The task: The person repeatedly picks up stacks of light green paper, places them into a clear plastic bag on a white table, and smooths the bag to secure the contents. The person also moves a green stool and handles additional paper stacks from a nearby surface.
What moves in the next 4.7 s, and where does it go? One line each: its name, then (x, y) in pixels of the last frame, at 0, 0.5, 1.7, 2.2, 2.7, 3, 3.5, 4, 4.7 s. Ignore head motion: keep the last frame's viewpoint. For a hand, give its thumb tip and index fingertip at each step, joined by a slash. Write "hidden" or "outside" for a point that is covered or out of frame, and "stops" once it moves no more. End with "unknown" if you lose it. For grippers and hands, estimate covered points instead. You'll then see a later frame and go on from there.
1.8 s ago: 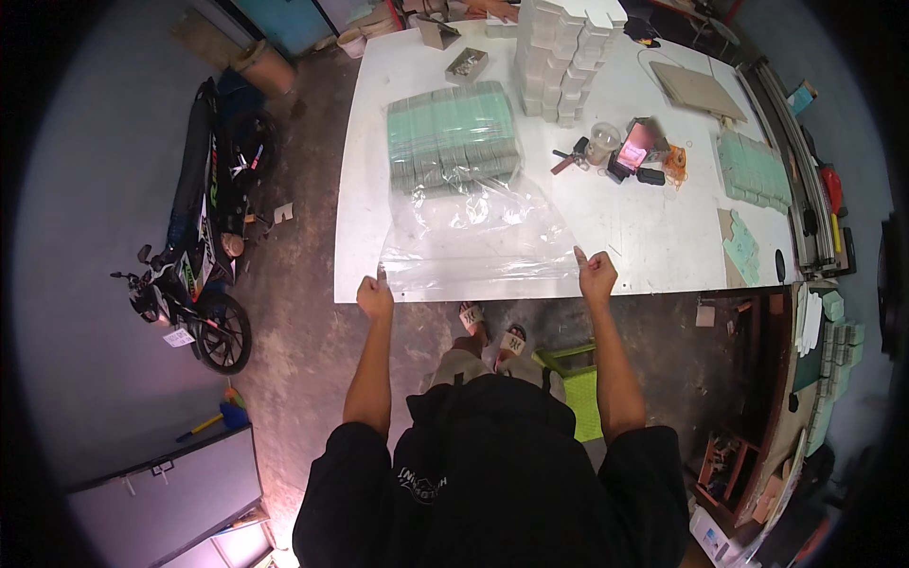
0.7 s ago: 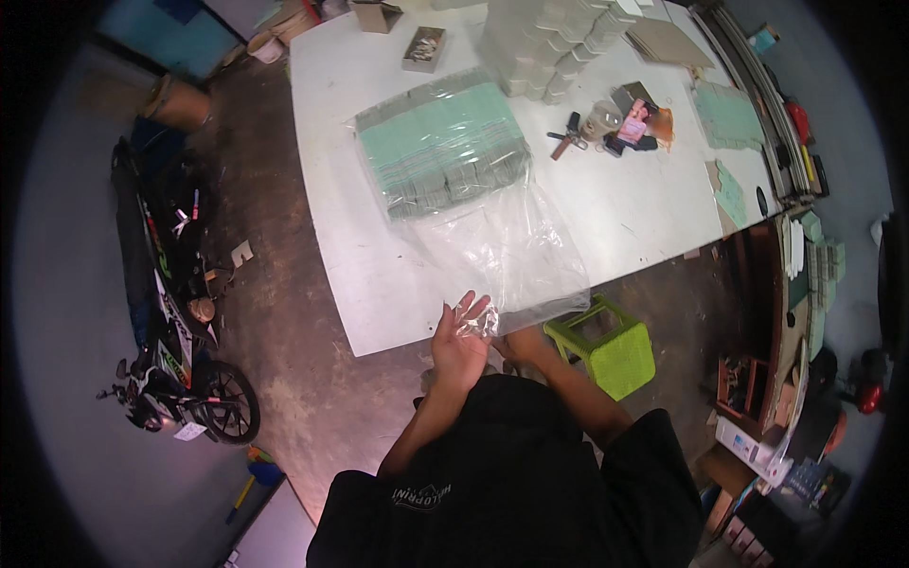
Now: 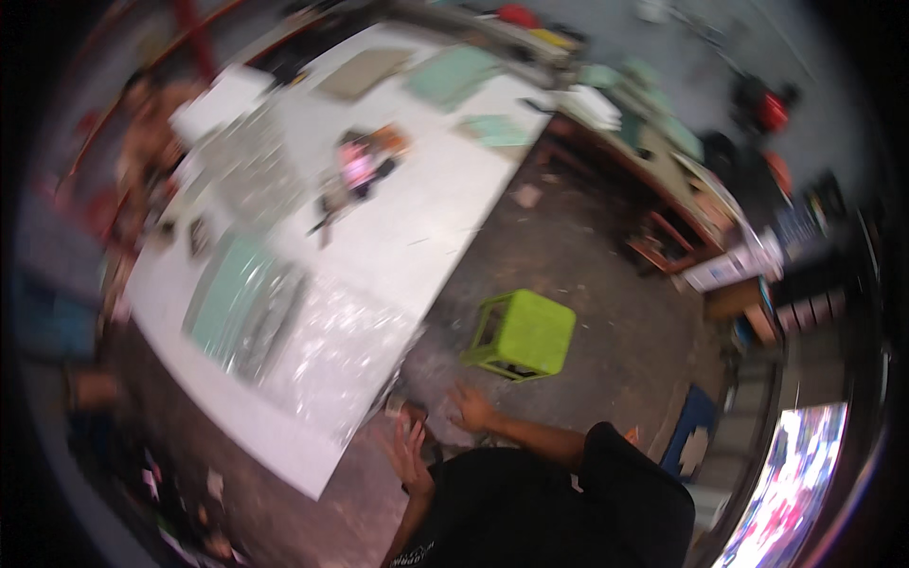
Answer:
left hand: (408, 444)/(375, 426) (556, 394)/(539, 372) (834, 258)/(839, 245) unknown
right hand: (449, 417)/(448, 388) (620, 428)/(625, 427) (650, 349)/(646, 346) (613, 230)/(614, 232) (568, 189)/(566, 191) (467, 121)/(472, 113) (424, 105)/(432, 80) (440, 114)/(446, 89) (444, 110)/(446, 83)

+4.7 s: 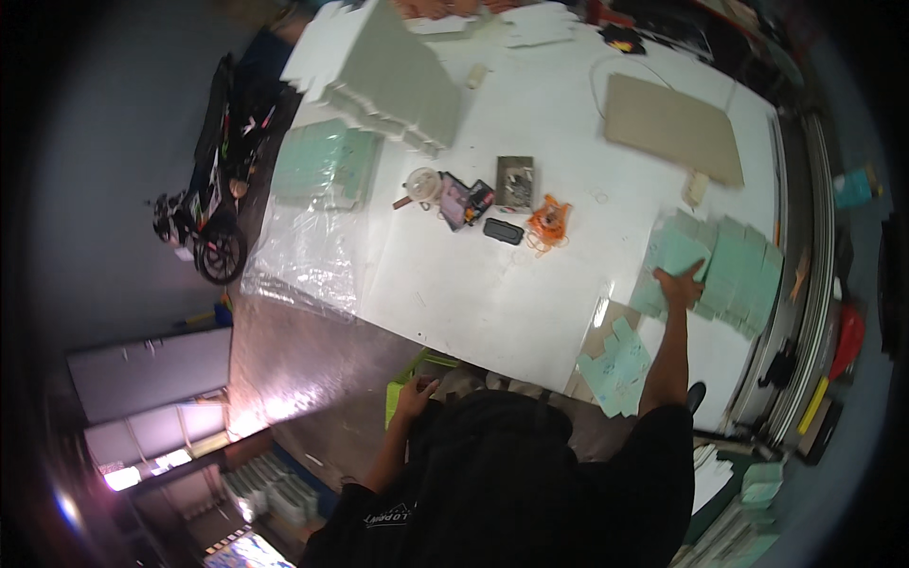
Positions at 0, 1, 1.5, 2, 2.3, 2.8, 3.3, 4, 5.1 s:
double stack of green paper: (673, 263) (321, 347) (293, 304) (325, 246) (343, 244) (330, 242) stops
left hand: (436, 384)/(426, 380) (265, 274)/(258, 265) (258, 268)/(255, 258) (264, 294)/(264, 288) (266, 304)/(270, 298) (273, 309)/(275, 301) (277, 312)/(279, 305) (267, 301)/(260, 284) (435, 312)/(426, 312)
right hand: (656, 274)/(706, 261) (330, 355)/(334, 323) (292, 310)/(313, 280) (319, 260)/(349, 243) (335, 265)/(357, 245) (321, 250)/(340, 238) (325, 237)/(355, 237) (336, 341)/(359, 336) (517, 419)/(515, 417)

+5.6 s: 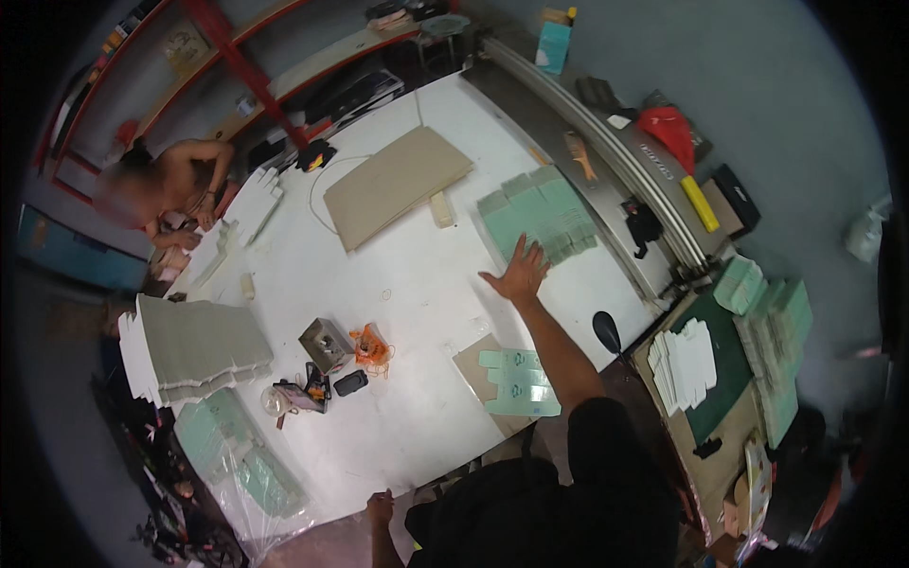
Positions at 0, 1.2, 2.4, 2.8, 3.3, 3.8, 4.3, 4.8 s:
double stack of green paper: (524, 226) (525, 234) (451, 394) (432, 419) (426, 425) (419, 430) (428, 425) (427, 423)
left hand: (387, 489)/(388, 496) (436, 480)/(432, 487) (435, 405)/(423, 396) (410, 437)/(412, 435) (412, 446)/(412, 443) (414, 443)/(418, 449) (432, 440)/(432, 442) (374, 507)/(370, 503)
right hand: (482, 276)/(528, 236) (513, 269)/(540, 216) (475, 402)/(458, 368) (439, 444)/(451, 386) (439, 408)/(443, 392) (416, 460)/(425, 397) (427, 444)/(434, 394) (431, 436)/(433, 385)

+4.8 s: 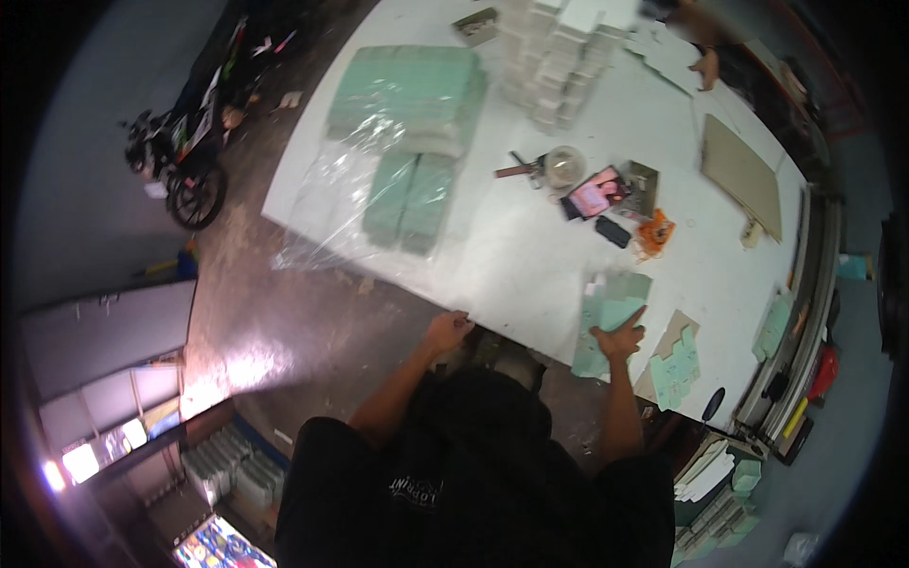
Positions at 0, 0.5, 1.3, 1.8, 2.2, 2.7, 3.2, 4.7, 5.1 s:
double stack of green paper: (611, 321) (476, 370) (344, 218) (352, 188) (344, 185) (345, 194) (345, 189) stops
left hand: (474, 324)/(466, 313) (326, 251)/(292, 242) (302, 263)/(304, 238) (303, 278)/(311, 270) (302, 272)/(312, 259) (297, 260)/(306, 248) (294, 270)/(305, 255) (287, 256)/(290, 243) (286, 278)/(288, 270)
right hand: (595, 330)/(648, 307) (491, 387)/(484, 318) (333, 233)/(385, 196) (336, 191)/(373, 180) (331, 186)/(368, 173) (349, 167)/(393, 164) (325, 201)/(348, 188) (387, 225)/(409, 231) (375, 243)/(392, 237)

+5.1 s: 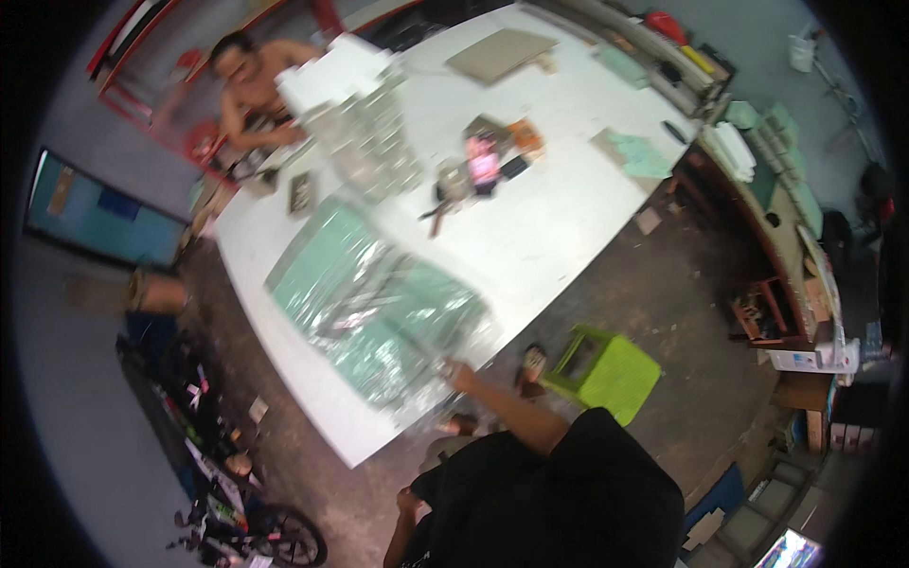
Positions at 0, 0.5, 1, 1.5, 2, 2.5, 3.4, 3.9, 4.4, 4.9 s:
narrow stack of green paper: (622, 65) (622, 65) (622, 65) (622, 65) (611, 64) (604, 79) (574, 201) (574, 209) (574, 208) (570, 215)
left hand: (424, 483)/(416, 479) (491, 385)/(484, 387) (543, 322)/(534, 323) (579, 258)/(576, 270) (657, 288)/(650, 306) (649, 269)/(643, 281) (548, 245)/(532, 254) (552, 231)/(535, 244) (561, 230)/(541, 246) (558, 340)/(544, 354)
right hand: (436, 375)/(439, 359) (624, 306)/(628, 304) (657, 251)/(656, 259) (632, 120)/(641, 118) (611, 84)/(617, 70) (617, 99)/(616, 87) (588, 174)/(576, 146) (588, 182)/(577, 167) (580, 180)/(570, 166) (591, 210)/(565, 197)

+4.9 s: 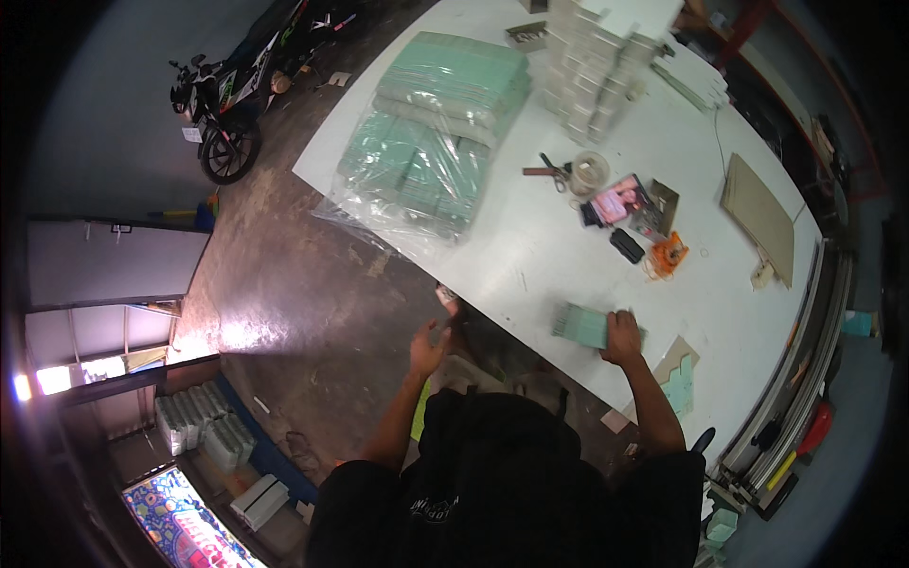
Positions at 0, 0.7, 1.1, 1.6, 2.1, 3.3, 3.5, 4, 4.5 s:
clear plastic bag of green paper: (430, 139) (432, 139) (447, 138) (441, 138) (440, 134) (408, 118) (410, 117) (409, 109) (414, 117)
narrow stack of green paper: (592, 327) (480, 374) (428, 317) (419, 243) (411, 230) (413, 203) (416, 204) (420, 194) (416, 194)
left hand: (449, 331)/(436, 320) (410, 222)/(418, 216) (417, 204)/(430, 205) (415, 201)/(432, 207) (416, 192)/(435, 200) (351, 220)/(360, 217) (351, 226)/(359, 225) (340, 230)/(347, 231) (345, 230)/(357, 227)
right hand: (602, 351)/(611, 318) (466, 390)/(504, 374) (416, 342)/(449, 327) (403, 267)/(430, 260) (395, 253)/(420, 246) (399, 208)/(427, 212) (395, 223)/(426, 227) (404, 208)/(422, 211) (396, 209)/(424, 213)

